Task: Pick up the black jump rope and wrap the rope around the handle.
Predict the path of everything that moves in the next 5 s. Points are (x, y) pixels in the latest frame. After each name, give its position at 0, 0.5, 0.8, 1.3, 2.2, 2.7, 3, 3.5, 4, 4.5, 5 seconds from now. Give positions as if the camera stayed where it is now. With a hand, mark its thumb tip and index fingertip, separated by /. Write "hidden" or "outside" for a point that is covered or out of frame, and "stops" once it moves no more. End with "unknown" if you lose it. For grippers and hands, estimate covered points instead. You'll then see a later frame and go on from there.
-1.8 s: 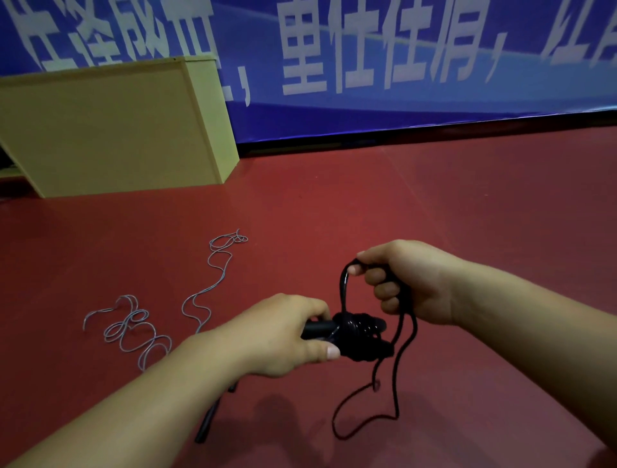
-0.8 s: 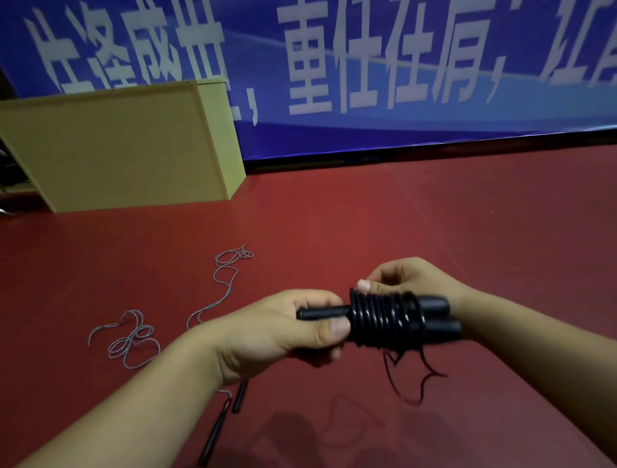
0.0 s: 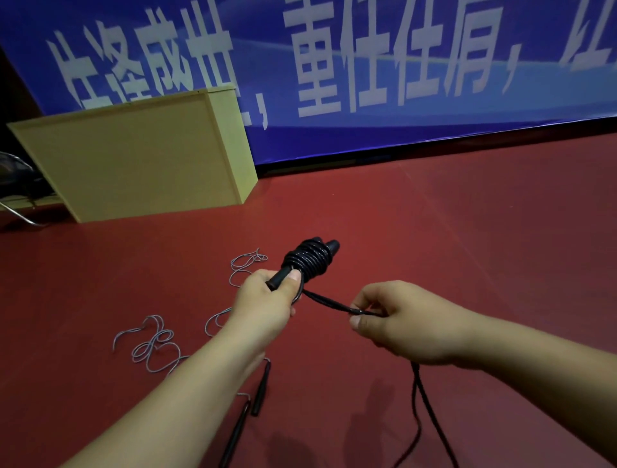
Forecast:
all-black jump rope: (308, 261) (332, 288) (381, 349) (398, 326) (325, 252) (306, 266) (325, 275) (372, 319) (386, 333) (430, 350) (356, 257)
left hand: (294, 267)/(293, 279) (318, 296)/(301, 298) (357, 347)/(350, 339) (365, 314)/(366, 316) (316, 266)/(316, 273) (297, 280)/(289, 289) (311, 290)/(295, 294) (353, 322)/(345, 310) (360, 329)/(356, 320) (383, 339)/(387, 337) (324, 269)/(331, 274)
right hand: (348, 315)/(354, 322) (358, 280)/(370, 297) (360, 293)/(370, 300) (381, 290)/(378, 294) (349, 313)/(345, 311) (340, 292)/(362, 313) (349, 280)/(364, 295) (359, 278)/(357, 284) (372, 279)/(382, 275) (392, 263)/(397, 266) (358, 312)/(359, 327)

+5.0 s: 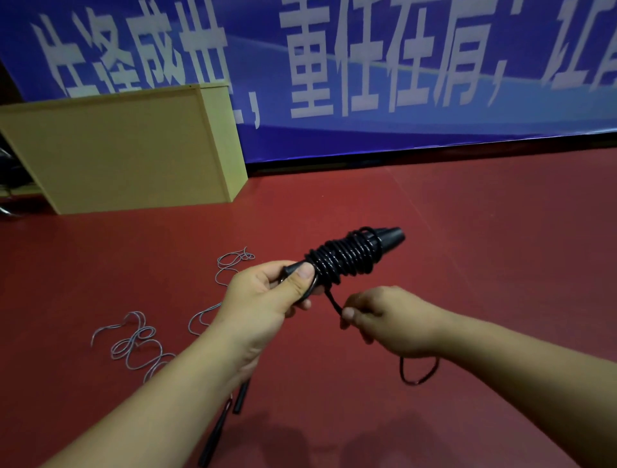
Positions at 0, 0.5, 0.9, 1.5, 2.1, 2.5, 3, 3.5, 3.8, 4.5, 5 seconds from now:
all-black jump rope: (342, 257) (304, 274) (313, 286) (327, 345) (371, 355) (360, 287) (313, 256) (315, 278) (322, 293) (329, 334) (361, 346)
left hand: (310, 267)/(317, 272) (288, 269)/(281, 286) (297, 286)/(291, 297) (306, 332)/(295, 332) (333, 323)/(330, 337) (326, 286)/(333, 300) (289, 263)/(298, 280) (290, 270)/(291, 291) (300, 281)/(292, 302) (320, 318)/(306, 327) (328, 321)/(327, 331)
right hand: (342, 309)/(342, 325) (314, 319)/(320, 330) (313, 320)/(335, 331) (339, 294)/(339, 299) (350, 291)/(360, 292) (352, 303)/(359, 309) (324, 320)/(319, 328) (321, 343)/(314, 344) (327, 337)/(346, 340) (327, 318)/(352, 337) (335, 303)/(348, 309)

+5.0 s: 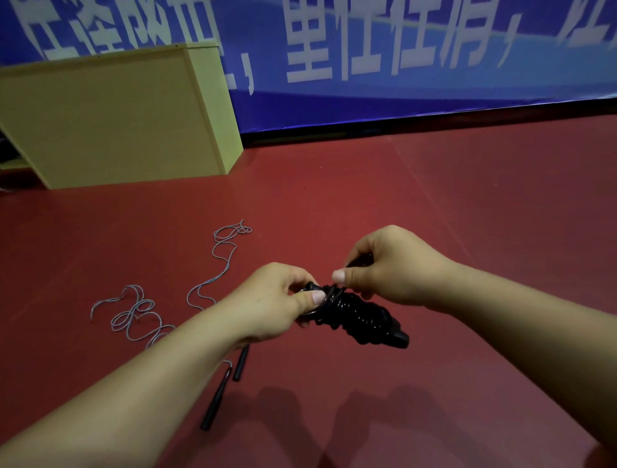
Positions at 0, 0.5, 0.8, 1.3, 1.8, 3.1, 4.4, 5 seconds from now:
all-black jump rope: (357, 317) (368, 307) (349, 296) (338, 252) (289, 273) (302, 267) (293, 297) (294, 300)
left hand: (323, 292)/(321, 301) (328, 279)/(329, 289) (309, 262)/(320, 263) (323, 217)/(347, 219) (279, 199)/(301, 228) (295, 201)/(324, 248) (326, 242)/(349, 278) (324, 244)/(353, 284)
right hand: (330, 273)/(343, 279) (337, 258)/(347, 267) (330, 245)/(335, 256) (345, 199)/(349, 215) (301, 231)/(303, 241) (353, 218)/(357, 203) (343, 213)/(330, 215) (333, 230)/(310, 242)

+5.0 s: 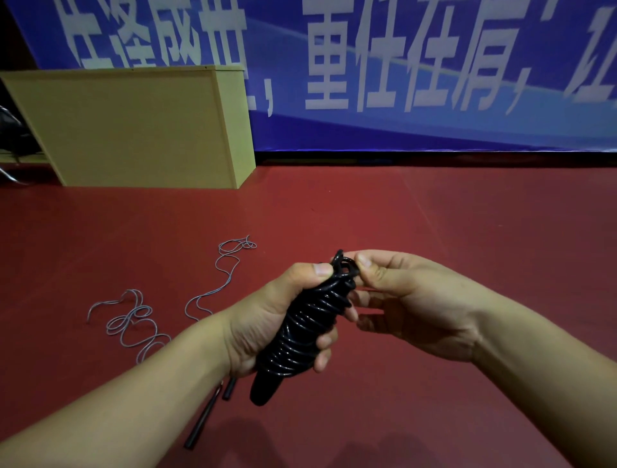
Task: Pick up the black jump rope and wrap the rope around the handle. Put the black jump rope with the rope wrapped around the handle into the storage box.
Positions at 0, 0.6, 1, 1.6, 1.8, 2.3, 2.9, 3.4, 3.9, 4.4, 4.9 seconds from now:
all-black jump rope: (305, 326) (305, 324) (307, 325) (302, 314) (305, 325) (312, 320) (167, 379) outside outside hidden hidden
black-handled jump rope with gray cord: (210, 409) (210, 409) (210, 409) (210, 409) (210, 409) (210, 409) (210, 409) (210, 409) (210, 409) (210, 409) (204, 397)
left hand: (341, 276)/(364, 316) (337, 269)/(367, 307) (334, 272)/(358, 323) (332, 264)/(342, 298) (336, 275)/(343, 311) (345, 268)/(345, 313) (210, 307)/(205, 345) outside outside outside (192, 420)/(182, 429)
right hand: (347, 261)/(324, 270) (352, 248)/(335, 264) (345, 252)/(343, 270) (346, 246)/(341, 260) (344, 250)/(349, 273) (351, 240)/(348, 251) (218, 288)/(208, 292) outside outside outside (206, 376)/(210, 397)

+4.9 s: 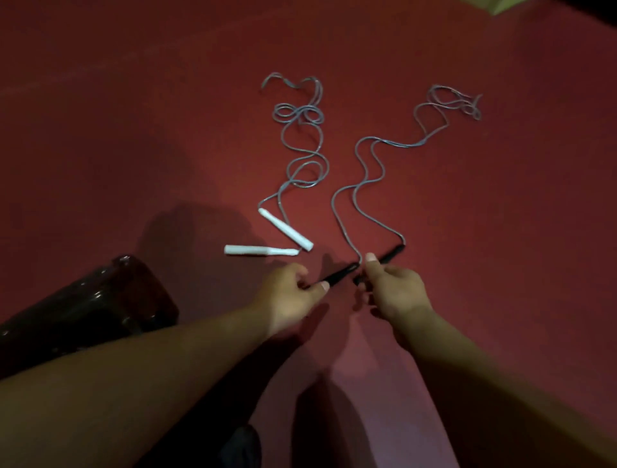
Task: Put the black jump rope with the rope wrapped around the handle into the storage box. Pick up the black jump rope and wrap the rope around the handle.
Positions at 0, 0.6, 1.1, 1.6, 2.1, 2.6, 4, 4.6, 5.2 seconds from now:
black-handled jump rope with gray cord: (349, 271) (384, 268) (491, 316) hidden hidden hidden hidden hidden hidden
left hand: (327, 286)/(309, 281) (384, 275)/(368, 262) (561, 316)/(562, 323) unknown
right hand: (367, 253)/(360, 281) (454, 300)/(442, 329) outside unknown

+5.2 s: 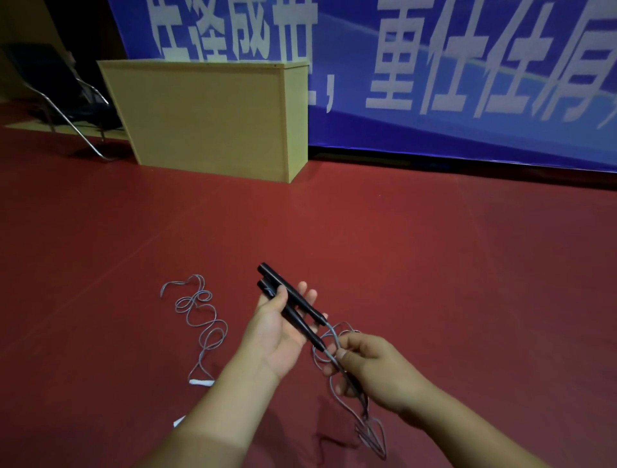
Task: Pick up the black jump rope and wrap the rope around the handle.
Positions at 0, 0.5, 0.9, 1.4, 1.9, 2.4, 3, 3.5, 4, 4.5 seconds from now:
black-handled jump rope with gray cord: (293, 305) (269, 301) (259, 299) (362, 369) (372, 356) (337, 363) (344, 357) (384, 393) (322, 311) (312, 316)
left hand: (288, 287)/(290, 278) (266, 277)/(262, 269) (267, 288)/(263, 260) (384, 375)/(374, 311) (381, 387)/(350, 382) (318, 381)/(319, 376) (345, 378)/(346, 392) (384, 414)/(384, 437) (317, 325)/(319, 343) (306, 326)/(305, 336)
right hand: (335, 349)/(329, 358) (340, 366)/(345, 377) (409, 369)/(410, 362) (384, 333)/(385, 359) (401, 322)/(404, 350) (424, 342)/(417, 331) (441, 319)/(445, 331) (437, 315)/(441, 333) (391, 345)/(390, 355) (396, 342)/(413, 363)

